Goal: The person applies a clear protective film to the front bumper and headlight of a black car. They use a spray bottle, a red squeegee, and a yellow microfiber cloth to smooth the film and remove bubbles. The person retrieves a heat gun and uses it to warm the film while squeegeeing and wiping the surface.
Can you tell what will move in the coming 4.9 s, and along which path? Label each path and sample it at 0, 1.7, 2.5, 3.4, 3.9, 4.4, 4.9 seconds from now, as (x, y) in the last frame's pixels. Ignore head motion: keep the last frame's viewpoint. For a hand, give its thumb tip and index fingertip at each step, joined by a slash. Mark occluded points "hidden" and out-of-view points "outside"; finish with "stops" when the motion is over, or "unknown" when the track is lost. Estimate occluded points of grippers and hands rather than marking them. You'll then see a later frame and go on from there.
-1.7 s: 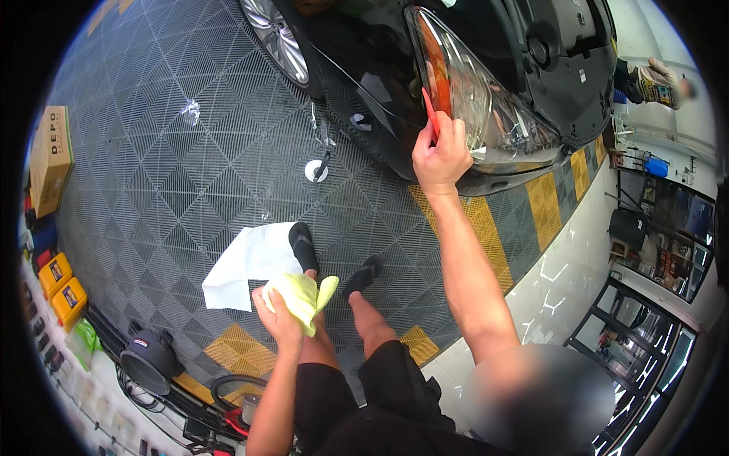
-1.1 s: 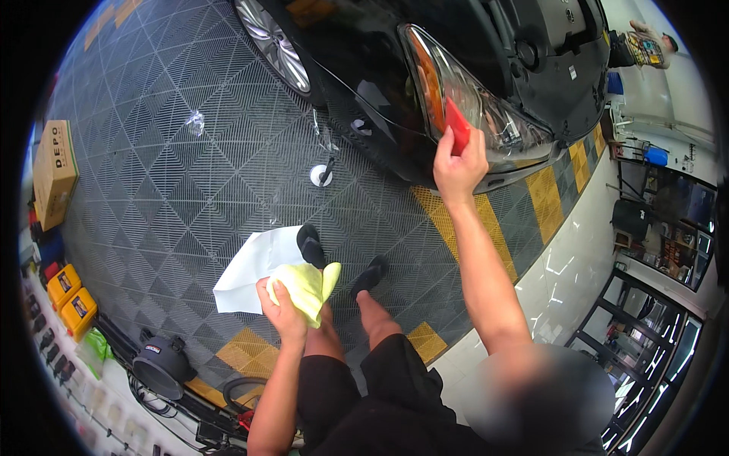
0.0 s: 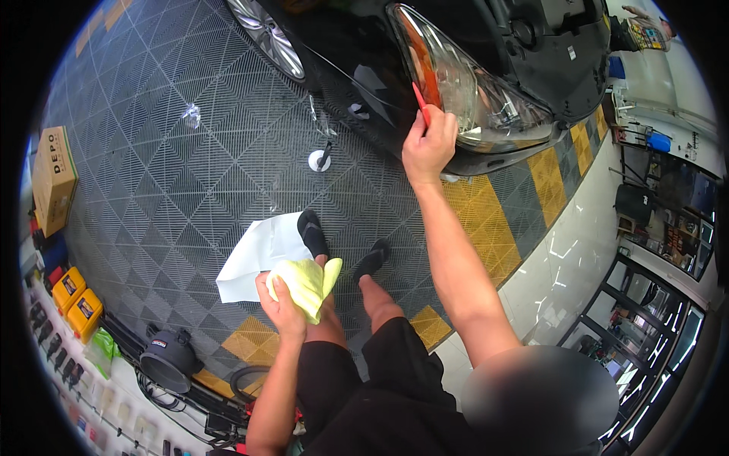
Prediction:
red squeegee: (421, 104) (468, 265) (417, 86) (424, 256) (460, 212) (449, 228) (417, 236)
yellow microfiber cloth: (305, 285) (401, 90) (302, 269) (374, 202) (380, 211) (357, 18) (399, 112)
left hand: (275, 280)/(282, 276) (429, 72)/(401, 65) (269, 244)/(264, 242) (361, 166)/(351, 165) (382, 167)/(371, 164) (380, 9)/outside (420, 99)/(403, 91)
right hand: (422, 115)/(429, 108) (461, 265)/(463, 261) (412, 105)/(419, 89) (412, 256)/(414, 244) (447, 211)/(448, 203) (439, 230)/(441, 221) (409, 238)/(411, 226)

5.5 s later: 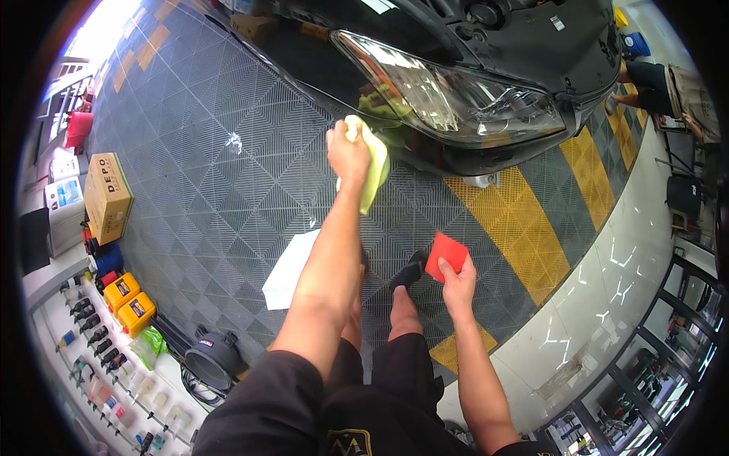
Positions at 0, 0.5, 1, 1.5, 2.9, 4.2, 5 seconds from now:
red squeegee: (447, 258) (440, 276) (448, 262) (451, 307) (625, 295) stops
yellow microfiber cloth: (370, 160) (405, 144) (414, 148) (299, 315) (585, 283) (605, 360) (665, 341)
left hand: (362, 125)/(352, 127) (409, 119)/(402, 120) (398, 118)/(396, 116) (292, 286)/(283, 280) (594, 282)/(589, 269) (661, 333)/(659, 331) (675, 324)/(672, 321)
right hand: (441, 258)/(444, 247) (437, 278)/(440, 266) (443, 264)/(446, 252) (446, 305)/(449, 295) (653, 410)/(656, 411) (608, 363)/(600, 362) (665, 341)/(663, 342)

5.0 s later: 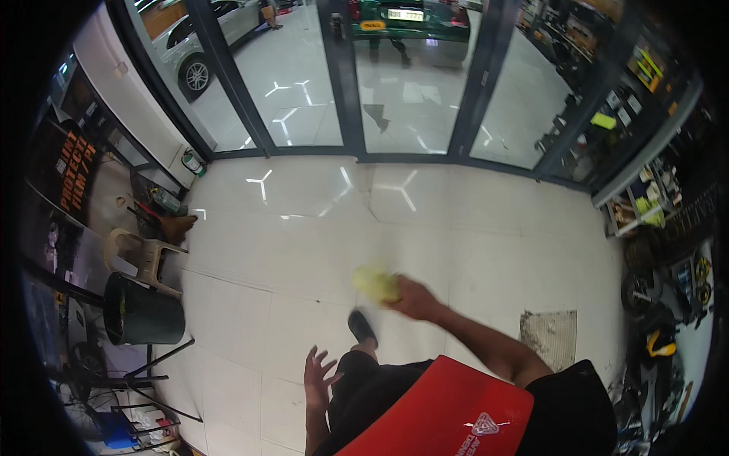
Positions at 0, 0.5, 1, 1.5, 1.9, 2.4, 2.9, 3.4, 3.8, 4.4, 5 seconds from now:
yellow microfiber cloth: (375, 284) (271, 191) (255, 136) (309, 83) (355, 115) (394, 103) (456, 66) (438, 43) (482, 42) (492, 38) (508, 27)
dark-framed glass door: (412, 74) (412, 74) (426, 62) (476, 133) (499, 164) (527, 317) (527, 317) hidden hidden hidden hidden
left hand: (314, 362)/(319, 352) (270, 195)/(270, 178) (256, 133)/(259, 127) (316, 75)/(325, 82) (368, 108)/(375, 112) (404, 96)/(400, 99) (462, 62)/(461, 67) (446, 42)/(441, 48) (484, 41)/(477, 42) (491, 35)/(487, 38) (507, 24)/(503, 25)
right hand: (384, 308)/(387, 292) (340, 102)/(338, 106) (344, 36)/(339, 44) (363, 55)/(351, 69) (376, 111)/(371, 117) (428, 110)/(421, 113) (461, 111)/(455, 113) (531, 67)/(531, 70) (514, 77)/(513, 79) (544, 51)/(544, 52) (536, 53)/(535, 53)

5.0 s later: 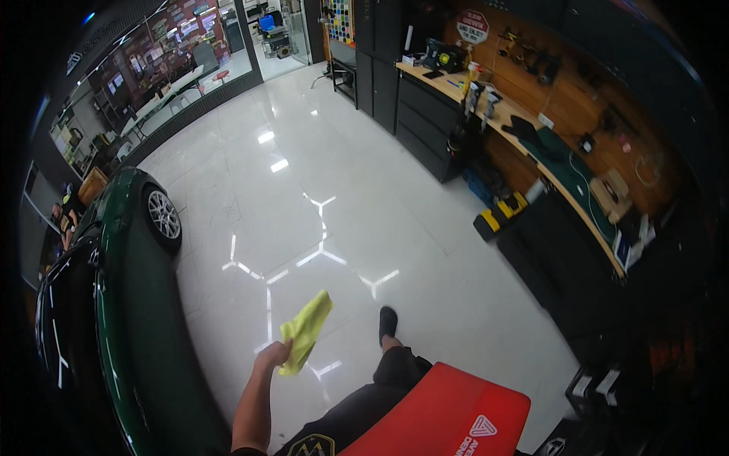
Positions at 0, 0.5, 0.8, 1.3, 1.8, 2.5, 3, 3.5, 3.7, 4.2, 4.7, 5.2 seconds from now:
yellow microfiber cloth: (304, 332) (278, 206) (315, 113) (315, 45) (299, 45) (307, 35) (308, 27) (312, 23) (314, 22) (315, 35) (323, 41) (308, 40)
teal Makita heat gun: hidden hidden hidden hidden outside outside outside outside (337, 16) (322, 40) (330, 51) (333, 42)
black cabinet door with lock: (393, 25) (393, 25) (393, 25) (393, 25) (393, 25) (393, 25) (393, 25) (393, 25) (393, 25) (393, 25) (393, 25) (409, 19)
left hand: (292, 342)/(284, 356) (260, 189)/(269, 194) (310, 101)/(314, 110) (293, 37)/(304, 35) (297, 28)/(305, 26) (317, 28)/(316, 28) (320, 22)/(319, 23) (328, 20)/(331, 21) (331, 23)/(336, 25) (330, 44)/(331, 49) (342, 46)/(342, 53) (338, 38)/(345, 42)
right hand: (456, 417)/(455, 421) (433, 134)/(432, 136) (398, 142)/(398, 142) (327, 54)/(327, 54) (306, 44)/(307, 46) outside outside outside (343, 9)/(345, 10) (318, 32)/(323, 33) (323, 45)/(334, 45) (370, 28)/(381, 26)

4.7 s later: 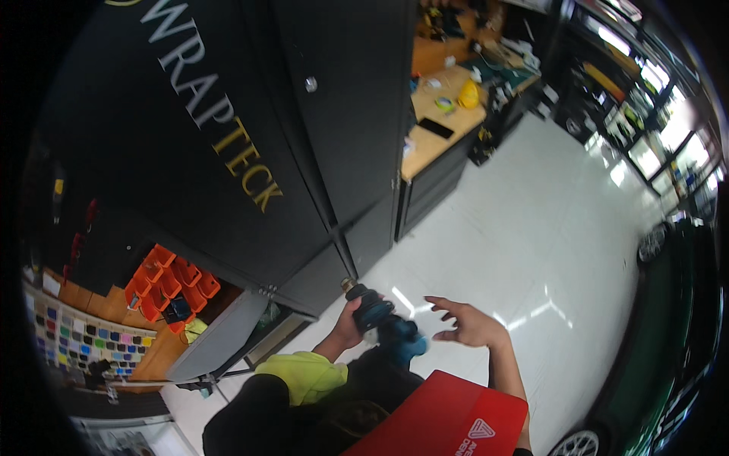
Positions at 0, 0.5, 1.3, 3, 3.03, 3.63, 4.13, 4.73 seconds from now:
yellow microfiber cloth: (301, 375) (355, 417) (431, 417) hidden hidden (402, 347) (395, 373) (393, 384)
teal Makita heat gun: (390, 328) (346, 330) (406, 335) (357, 353) (356, 351) (366, 359) (360, 352) (361, 339)
black cabinet door with lock: (342, 97) (348, 80) (450, 59) (449, 119) stops
black extension cord: hidden hidden (317, 176) (290, 209) (290, 207) (303, 218) (307, 218) (328, 227)
left hand: (357, 299)/(380, 297) (309, 320)/(338, 293) (370, 333)/(388, 304) (321, 354)/(334, 333) (320, 352)/(333, 332) (320, 367)/(330, 328) (315, 358)/(322, 320) (319, 342)/(324, 306)
right hand: (431, 335)/(426, 297) (304, 200)/(307, 169) (473, 187)/(473, 181) (261, 182)/(260, 168) (259, 183)/(258, 169) (283, 211)/(276, 197) (304, 214)/(297, 192) (331, 181)/(337, 184)

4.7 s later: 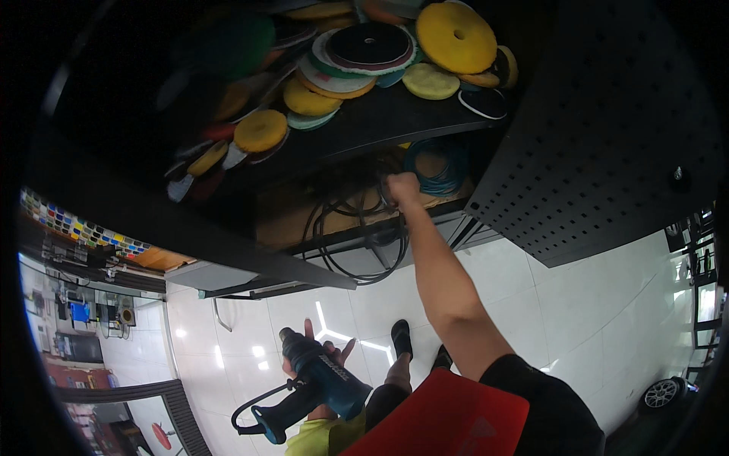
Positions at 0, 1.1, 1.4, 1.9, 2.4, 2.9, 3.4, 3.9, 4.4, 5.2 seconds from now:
yellow microfiber cloth: (325, 435) (312, 414) (323, 399) (463, 401) (637, 306) (691, 277) (713, 289) hidden hidden hidden
teal Makita heat gun: (320, 380) (303, 335) (301, 318) (495, 365) (644, 291) (688, 292) (709, 305) hidden hidden hidden
black cabinet door with WRAPTECK lettering: (154, 222) (181, 192) (198, 210) hidden hidden hidden hidden hidden hidden hidden
black extension cord: (357, 228) (522, 329) (575, 354) (628, 376) (682, 358) hidden hidden hidden hidden hidden
left hand: (279, 362)/(304, 324) (263, 310)/(292, 269) (265, 298)/(296, 258) (505, 320)/(528, 324) (649, 257)/(654, 282) (692, 282)/(691, 300) (712, 299)/(711, 312) unknown
right hand: (383, 175)/(390, 179) (563, 342)/(562, 351) (604, 373)/(600, 383) (633, 382)/(630, 389) (678, 374)/(677, 378) unknown

